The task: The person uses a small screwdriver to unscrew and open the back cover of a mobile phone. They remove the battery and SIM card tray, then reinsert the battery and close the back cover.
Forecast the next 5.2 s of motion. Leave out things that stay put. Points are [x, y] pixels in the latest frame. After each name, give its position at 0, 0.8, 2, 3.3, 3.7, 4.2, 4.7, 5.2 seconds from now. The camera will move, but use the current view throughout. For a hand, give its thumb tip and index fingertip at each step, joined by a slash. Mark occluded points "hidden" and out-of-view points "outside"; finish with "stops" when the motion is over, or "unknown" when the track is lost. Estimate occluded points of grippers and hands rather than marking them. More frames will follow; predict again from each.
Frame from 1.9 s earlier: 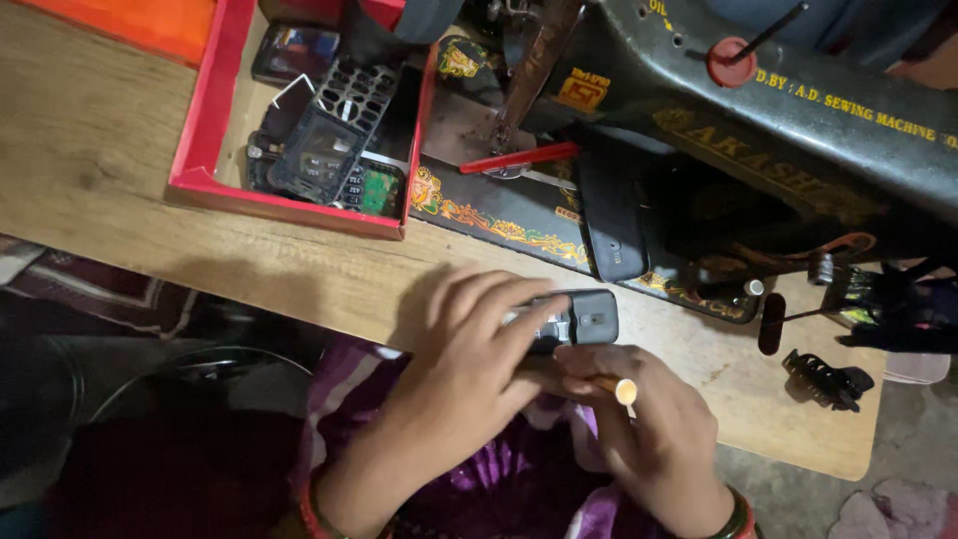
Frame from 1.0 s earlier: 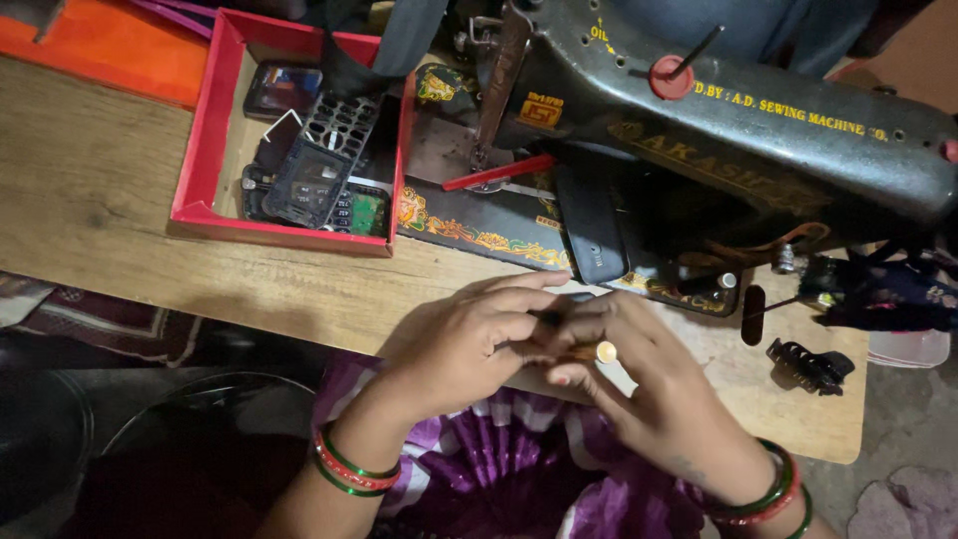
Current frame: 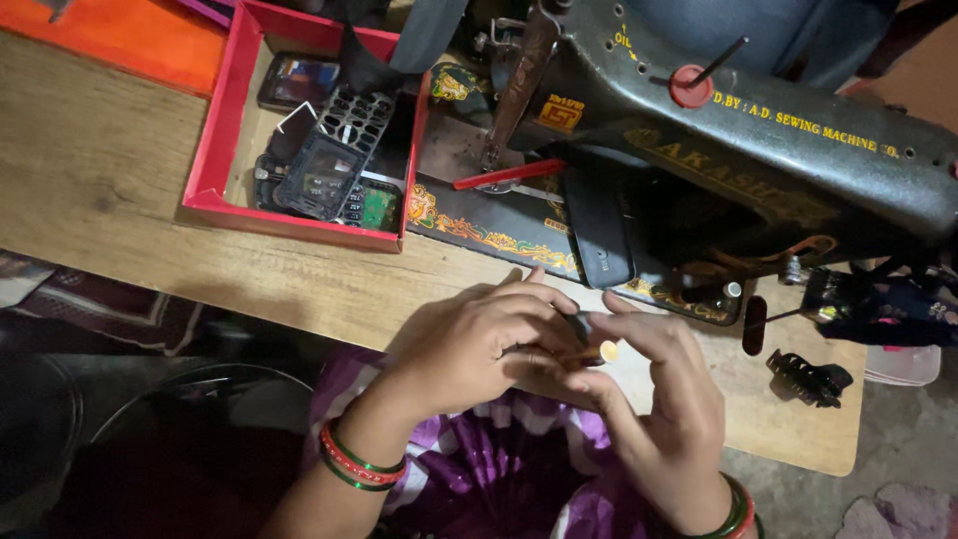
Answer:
black mobile phone with open back: [545, 329] [531, 301] [534, 298] stops
small gold screwdriver: [582, 356] [570, 352] [566, 335] [549, 343] [556, 329] [560, 336] [557, 334] [552, 324]
left hand: [556, 374]/[570, 346] [503, 344]/[530, 337] [535, 341]/[556, 297] [543, 351]/[541, 315] [534, 334]/[562, 312] [527, 336]/[550, 307] [536, 338]/[548, 320] [535, 336]/[548, 313]
right hand: [566, 374]/[599, 320] [581, 362]/[573, 327] [565, 339]/[563, 328] [547, 357]/[566, 327] [575, 333]/[570, 299] [566, 346]/[565, 316] [545, 351]/[575, 311] [570, 343]/[560, 302]

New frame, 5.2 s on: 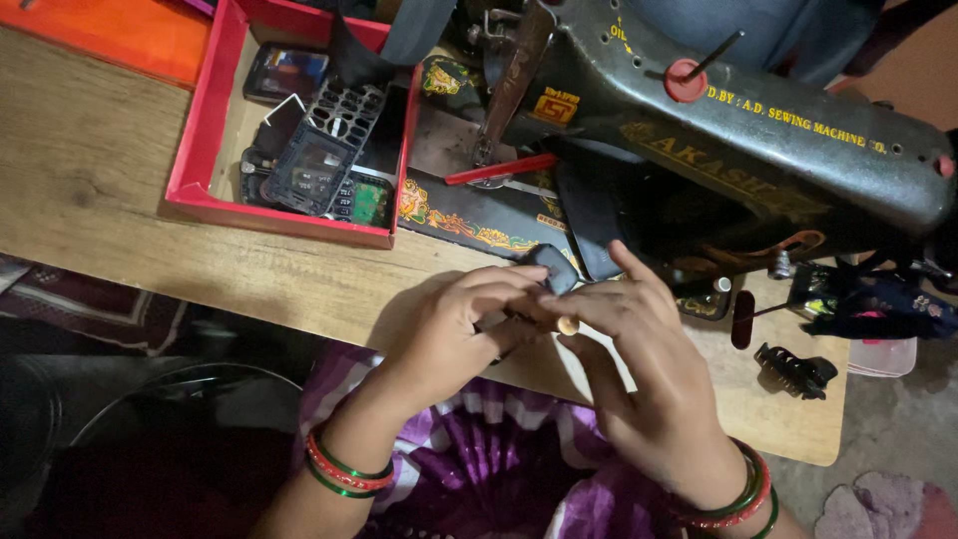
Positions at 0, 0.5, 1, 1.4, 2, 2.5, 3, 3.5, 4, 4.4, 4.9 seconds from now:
small gold screwdriver: [546, 325] [562, 323] [568, 339] [557, 325] [557, 326] [568, 337] [566, 324] [565, 320] [648, 301] [687, 304] [682, 344]
left hand: [528, 335]/[541, 313] [533, 334]/[549, 308] [534, 339]/[539, 313] [532, 340]/[558, 313] [525, 334]/[549, 315] [541, 343]/[542, 315] [528, 333]/[548, 315] [539, 326]/[553, 309] [560, 352]/[552, 294] [568, 317]/[559, 306] [582, 206]/[581, 206]
right hand: [564, 343]/[555, 302] [560, 329]/[574, 291] [550, 343]/[556, 321] [555, 353]/[569, 257] [568, 332]/[569, 288] [544, 345]/[553, 326] [560, 329]/[563, 276] [573, 332]/[576, 293] [666, 302]/[689, 277] [704, 306]/[726, 288] [706, 351]/[726, 334]

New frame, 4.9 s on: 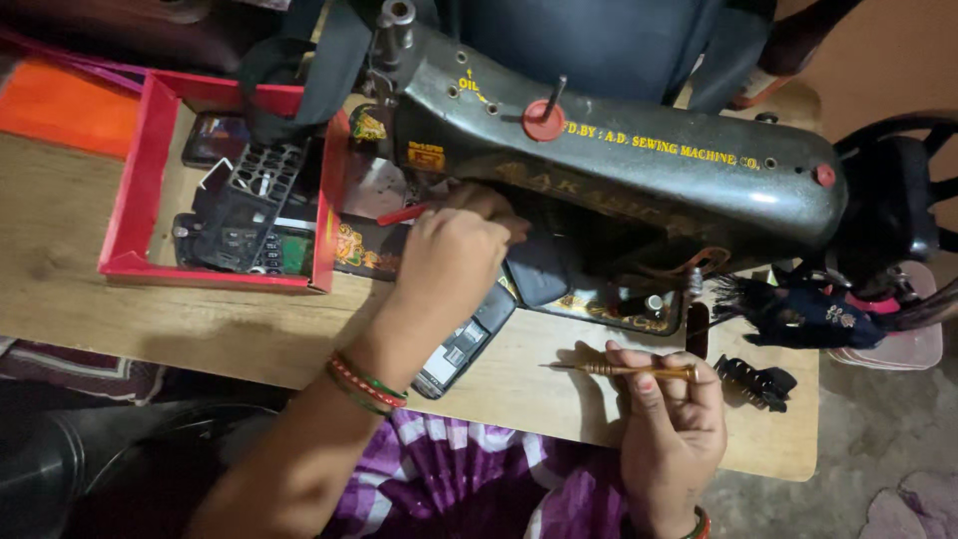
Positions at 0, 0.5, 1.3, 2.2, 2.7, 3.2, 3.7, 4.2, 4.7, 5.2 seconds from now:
black mobile phone with open back: [463, 340] [459, 334] [471, 349] [472, 350] [471, 351] [471, 352] [469, 352] [472, 354] [473, 358] [520, 396]
small gold screwdriver: [621, 370] [625, 375] [567, 375] [497, 383] [485, 391] [493, 386] [513, 372] [546, 371] [561, 376] hidden
left hand: [513, 237]/[514, 236] [452, 401]/[410, 317] [432, 402]/[416, 333] [432, 401]/[415, 335] [431, 401]/[416, 335] [432, 403]/[414, 336] [430, 405]/[414, 339] [435, 410]/[412, 340] [430, 405]/[419, 339] [431, 466]/[447, 367]
right hand: [645, 377]/[664, 359] [655, 381]/[670, 369] [583, 379]/[603, 373] [511, 405]/[523, 407] [489, 404]/[512, 426] [504, 403]/[521, 420] [535, 390]/[544, 396] [567, 374]/[582, 371] [589, 380]/[602, 370] [609, 393]/[577, 376]

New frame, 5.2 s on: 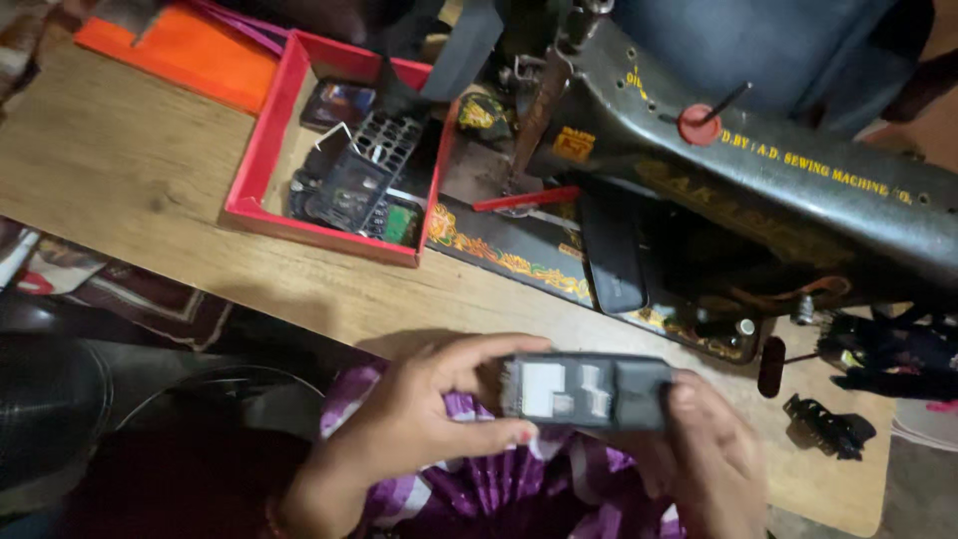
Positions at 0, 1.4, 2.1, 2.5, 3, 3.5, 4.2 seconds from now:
black mobile phone with open back: [587, 391] [711, 493] [679, 477] [677, 484] [609, 486] [602, 491] [632, 472]
left hand: [522, 440]/[539, 348] outside/[606, 412] [571, 524]/[570, 397] [560, 524]/[559, 396] [529, 502]/[535, 397] [512, 516]/[516, 394] [528, 478]/[536, 372]
right hand: [682, 397]/[644, 379] [848, 436]/[789, 418] [799, 441]/[750, 428] [808, 457]/[723, 444] [749, 454]/[695, 437] [820, 508]/[700, 471] [833, 502]/[705, 469]

